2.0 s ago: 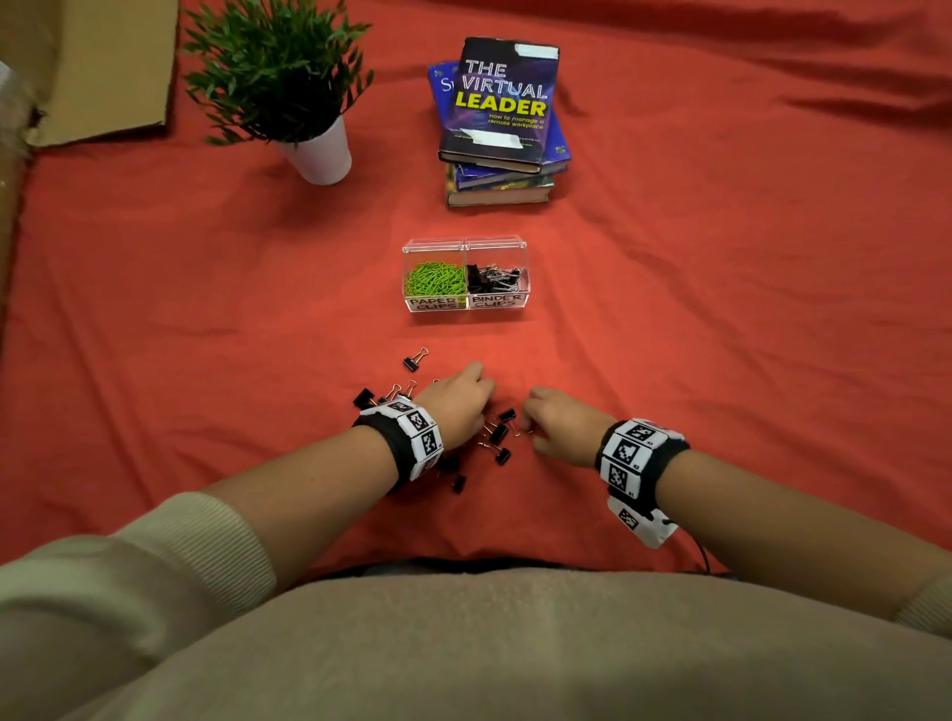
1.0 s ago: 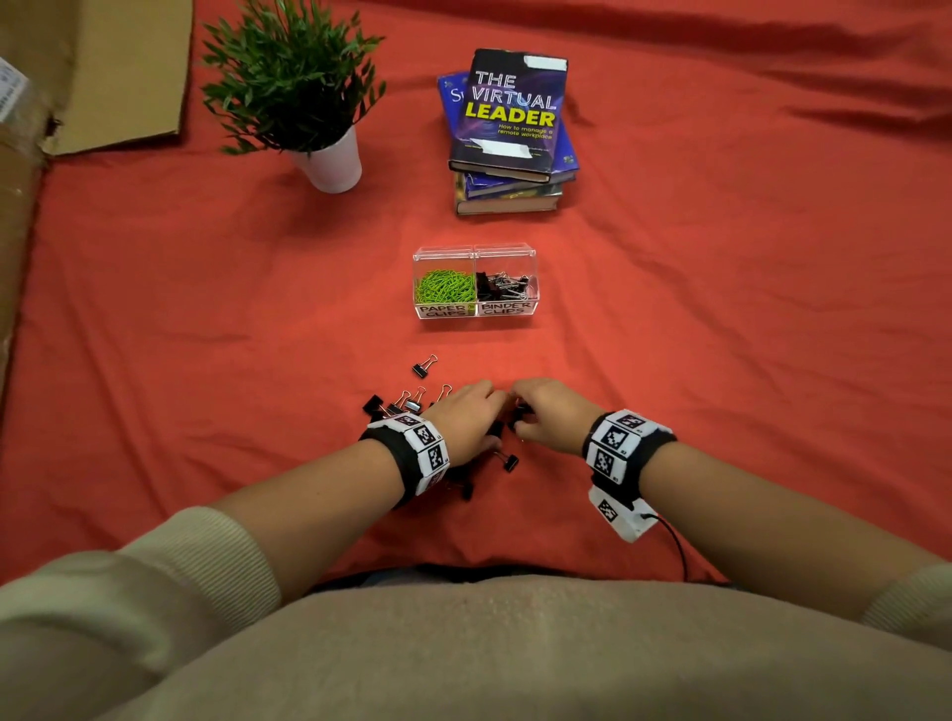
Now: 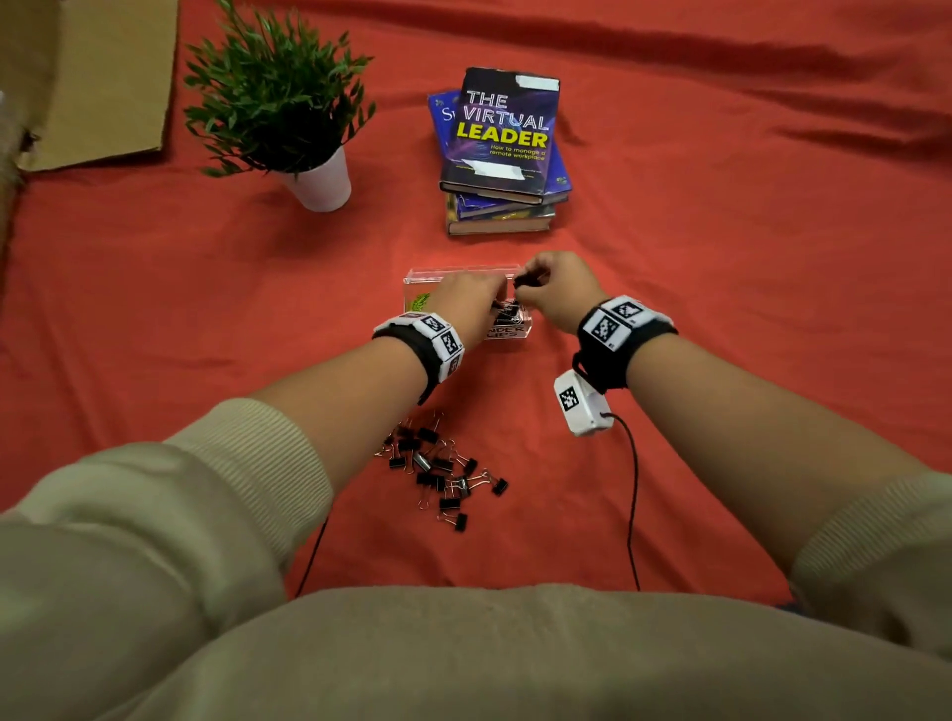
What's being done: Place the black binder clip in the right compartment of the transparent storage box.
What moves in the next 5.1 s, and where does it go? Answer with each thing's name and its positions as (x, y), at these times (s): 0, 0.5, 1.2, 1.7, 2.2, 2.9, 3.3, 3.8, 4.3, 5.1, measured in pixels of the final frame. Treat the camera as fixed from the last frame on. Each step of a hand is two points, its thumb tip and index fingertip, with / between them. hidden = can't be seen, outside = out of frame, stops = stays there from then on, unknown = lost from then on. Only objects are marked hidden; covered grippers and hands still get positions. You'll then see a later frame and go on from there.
black binder clip: hidden hidden (458, 451) (452, 443) (458, 450) (495, 352) (495, 352) (504, 379) (514, 313) hidden
left hand: (492, 305)/(498, 294) (455, 372)/(458, 361) (398, 425)/(400, 411) (381, 444)/(389, 414) (382, 438)/(379, 421) (378, 435)/(385, 424) (417, 369)/(423, 355) (501, 295)/(499, 281) (430, 328)/(441, 323) (349, 447)/(353, 435)
right hand: (519, 296)/(517, 287) (492, 331)/(483, 320) (484, 464)/(475, 448) (462, 451)/(451, 434) (465, 455)/(460, 441) (504, 313)/(500, 310) (500, 321)/(498, 322) (518, 387)/(512, 371) (515, 323)/(515, 318) (419, 412)/(414, 405)

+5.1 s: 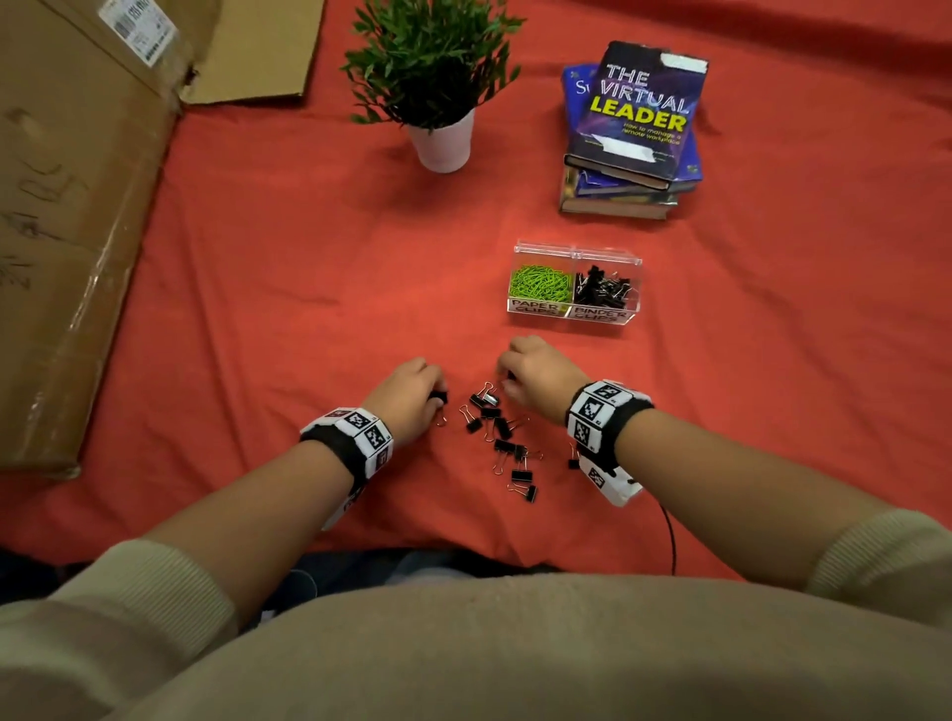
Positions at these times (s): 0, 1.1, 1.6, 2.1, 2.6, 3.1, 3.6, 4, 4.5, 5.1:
black binder clip: (504, 446) (504, 446) (504, 446) (504, 446) (504, 446) (504, 446) (504, 446) (501, 450) (502, 448) (531, 344)
black binder clip: (503, 428) (503, 428) (503, 428) (503, 428) (503, 428) (503, 428) (503, 428) (524, 423) (537, 415) (635, 258)
left hand: (437, 400)/(441, 390) (467, 388)/(475, 381) (490, 404)/(483, 387) (593, 309)/(587, 293) (601, 301)/(598, 287) (482, 429)/(485, 413) (492, 431)/(490, 419) (498, 458)/(510, 441) (500, 458)/(504, 435) (543, 352)/(546, 346)
right hand: (509, 379)/(503, 372) (611, 285)/(607, 275) (572, 472)/(567, 451) (634, 347)/(630, 342) (620, 281)/(613, 279) (526, 406)/(513, 391) (546, 424)/(538, 408) (540, 421)/(519, 405) (541, 425)/(539, 406) (636, 261)/(638, 256)

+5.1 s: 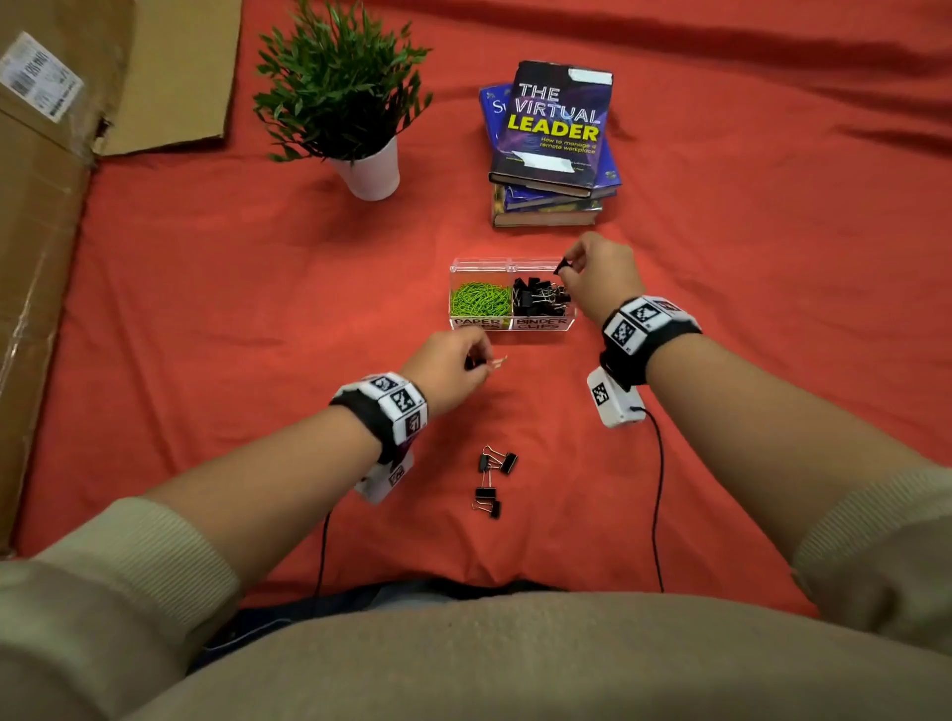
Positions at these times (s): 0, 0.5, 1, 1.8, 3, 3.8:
black binder clip: (509, 462) (509, 462) (511, 454) (513, 473) (574, 263) hidden
left hand: (487, 368)/(490, 361) (535, 288)/(543, 283) (529, 337)/(533, 330) (476, 453)/(481, 440) (475, 476)/(482, 462) (529, 297)/(541, 283)
right hand: (566, 269)/(568, 264) (561, 301)/(556, 305) (507, 469)/(505, 450) (503, 496)/(509, 483) (575, 269)/(565, 265) (570, 284)/(558, 278)

